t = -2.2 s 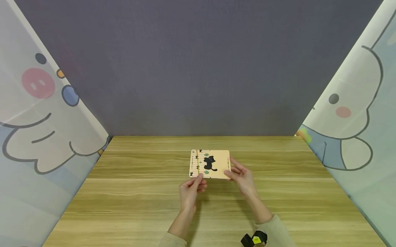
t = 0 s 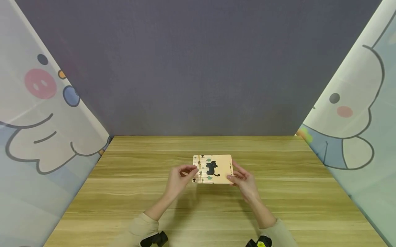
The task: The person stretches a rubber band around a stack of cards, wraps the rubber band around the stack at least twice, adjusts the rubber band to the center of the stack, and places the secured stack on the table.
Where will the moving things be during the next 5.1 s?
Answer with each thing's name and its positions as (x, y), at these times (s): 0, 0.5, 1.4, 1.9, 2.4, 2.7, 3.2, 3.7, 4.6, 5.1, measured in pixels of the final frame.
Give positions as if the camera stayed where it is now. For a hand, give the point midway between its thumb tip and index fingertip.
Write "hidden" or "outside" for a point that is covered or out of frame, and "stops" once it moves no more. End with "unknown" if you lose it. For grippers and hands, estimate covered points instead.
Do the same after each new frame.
left hand: (196, 173) (194, 159) (199, 163) (197, 160) (198, 162) (198, 159) (201, 162) (199, 157) (205, 162) (201, 154)

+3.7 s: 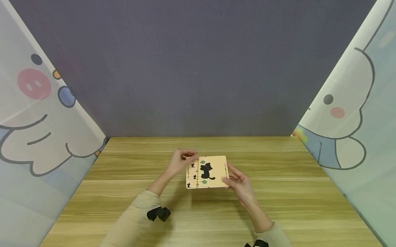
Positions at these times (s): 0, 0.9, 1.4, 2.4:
yellow rubber band: (197, 172) (197, 174) (198, 172) (201, 165)
left hand: (197, 158) (202, 162) (199, 155) (194, 175)

